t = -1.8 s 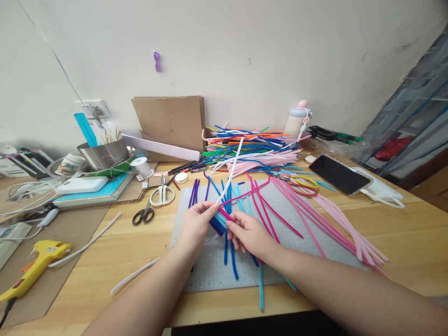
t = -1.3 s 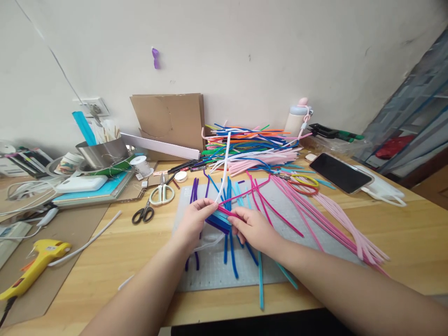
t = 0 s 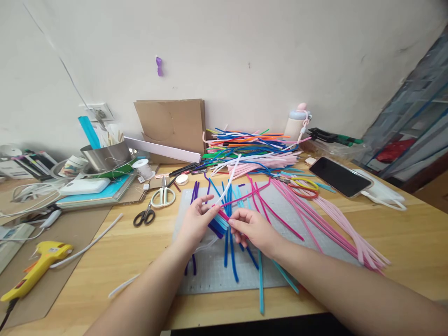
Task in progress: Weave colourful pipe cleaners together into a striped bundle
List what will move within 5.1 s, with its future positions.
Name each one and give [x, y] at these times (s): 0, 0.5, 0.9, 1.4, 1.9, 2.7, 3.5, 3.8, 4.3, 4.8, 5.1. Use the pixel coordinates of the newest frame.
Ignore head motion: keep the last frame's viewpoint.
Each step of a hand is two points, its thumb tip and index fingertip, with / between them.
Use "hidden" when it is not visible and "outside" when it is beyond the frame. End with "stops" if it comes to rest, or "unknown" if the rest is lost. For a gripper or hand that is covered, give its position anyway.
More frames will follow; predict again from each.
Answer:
striped woven pipe cleaner bundle: [219, 223] [219, 217] [219, 216] [220, 216] [227, 195] [221, 205] [218, 204] [223, 206] [213, 198] [232, 208] [232, 210]
left hand: [221, 206]/[214, 197] [220, 212]/[224, 201] [221, 216]/[230, 209] [221, 215]/[227, 210] [232, 243]/[241, 228] [231, 211]/[236, 223] [227, 211]/[228, 211] [230, 220]/[232, 223] [218, 210]/[219, 211] [231, 219]/[236, 224] [235, 222]/[237, 227]
right hand: [227, 220]/[232, 224] [227, 216]/[232, 221] [228, 216]/[232, 222] [230, 216]/[234, 221] [241, 199]/[243, 203] [230, 214]/[232, 220] [235, 219]/[233, 226] [245, 207]/[242, 195] [242, 208]/[237, 207] [233, 212]/[243, 229] [234, 212]/[240, 228]

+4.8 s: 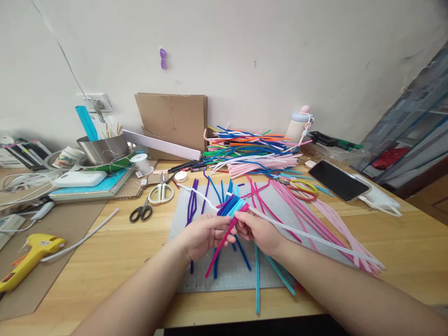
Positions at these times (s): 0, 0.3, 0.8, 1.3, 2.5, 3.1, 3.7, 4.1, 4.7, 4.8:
striped woven pipe cleaner bundle: [232, 207] [232, 209] [229, 208] [233, 204] [227, 217] [224, 219] [228, 221] [229, 221] [227, 217] [233, 223]
left hand: [231, 218]/[235, 224] [234, 222]/[237, 226] [235, 222]/[234, 227] [237, 224]/[234, 221] [229, 216]/[232, 214] [226, 215]/[229, 213] [230, 216]/[230, 214] [233, 218]/[233, 217] [223, 205]/[220, 207] [231, 211]/[228, 212]
right hand: [233, 211]/[242, 228] [234, 211]/[239, 227] [230, 217]/[232, 220] [234, 211]/[234, 215] [234, 214]/[236, 220] [231, 211]/[232, 233] [233, 216]/[228, 211] [234, 217]/[230, 215] [234, 212]/[234, 204] [234, 211]/[232, 206]

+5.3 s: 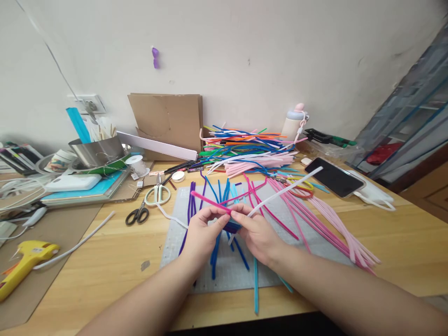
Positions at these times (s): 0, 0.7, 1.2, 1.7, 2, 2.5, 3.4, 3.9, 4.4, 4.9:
right hand: [233, 212]/[233, 212] [230, 213]/[231, 215] [229, 214]/[229, 215] [229, 215]/[229, 216] [229, 215]/[230, 218] [230, 215]/[230, 216] [229, 216]/[227, 218] [229, 218]/[229, 220] stops

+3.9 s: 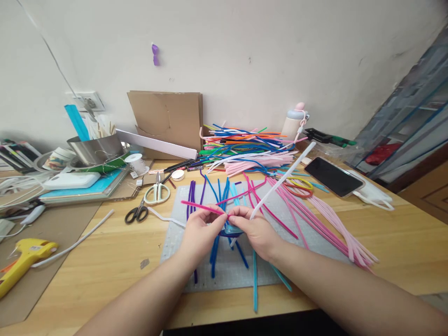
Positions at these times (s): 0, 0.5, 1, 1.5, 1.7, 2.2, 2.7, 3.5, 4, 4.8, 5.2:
left hand: [228, 215]/[226, 216] [229, 216]/[227, 219] [226, 215]/[226, 218] [227, 215]/[227, 218] [227, 216]/[226, 219] [227, 218]/[228, 220] [231, 218]/[229, 220] [235, 219]/[228, 215] [233, 220]/[229, 218] [223, 208]/[223, 205] [224, 211]/[223, 206]

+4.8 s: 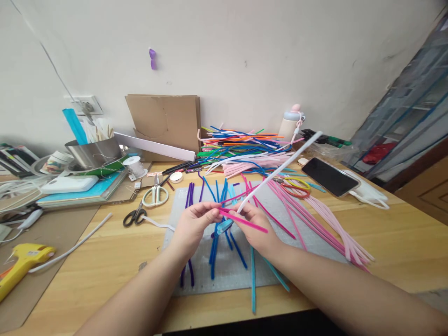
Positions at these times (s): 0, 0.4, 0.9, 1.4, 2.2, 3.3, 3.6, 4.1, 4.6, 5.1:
striped woven pipe cleaner bundle: [224, 226] [223, 226] [222, 228] [222, 225] [222, 224] [223, 214] [226, 213] [225, 215] [224, 214] [219, 217]
left hand: [220, 210]/[220, 206] [221, 213]/[221, 208] [221, 211]/[218, 209] [223, 213]/[221, 209] [218, 208]/[218, 208] [226, 275]/[224, 254] unknown
right hand: [230, 212]/[229, 214] [232, 213]/[230, 215] [230, 219]/[227, 215] [233, 214]/[227, 212] [236, 214]/[240, 216] [233, 206]/[228, 205] [234, 205]/[228, 201] stops

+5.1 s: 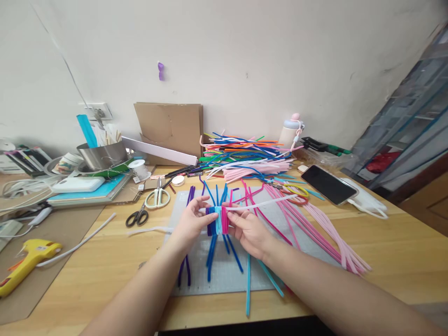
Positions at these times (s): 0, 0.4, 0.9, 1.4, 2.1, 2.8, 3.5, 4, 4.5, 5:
striped woven pipe cleaner bundle: [218, 220] [217, 221] [223, 212] [221, 213] [223, 210] [217, 231] [217, 232] [216, 228] [214, 232] [217, 235]
left hand: [220, 214]/[210, 199] [219, 212]/[205, 192] [210, 208]/[208, 206] [225, 213]/[220, 201] [229, 222]/[216, 206] [221, 217]/[221, 218] [222, 219]/[222, 217] [220, 217]/[219, 213] [220, 217]/[218, 217] [223, 221]/[221, 222]
right hand: [227, 213]/[224, 205] [226, 214]/[221, 211] [227, 211]/[224, 208] [227, 213]/[221, 207] [230, 210]/[228, 206] [222, 219]/[220, 219] [222, 221]/[224, 223] [221, 222]/[220, 228] [218, 225]/[218, 226] [224, 219]/[226, 223]

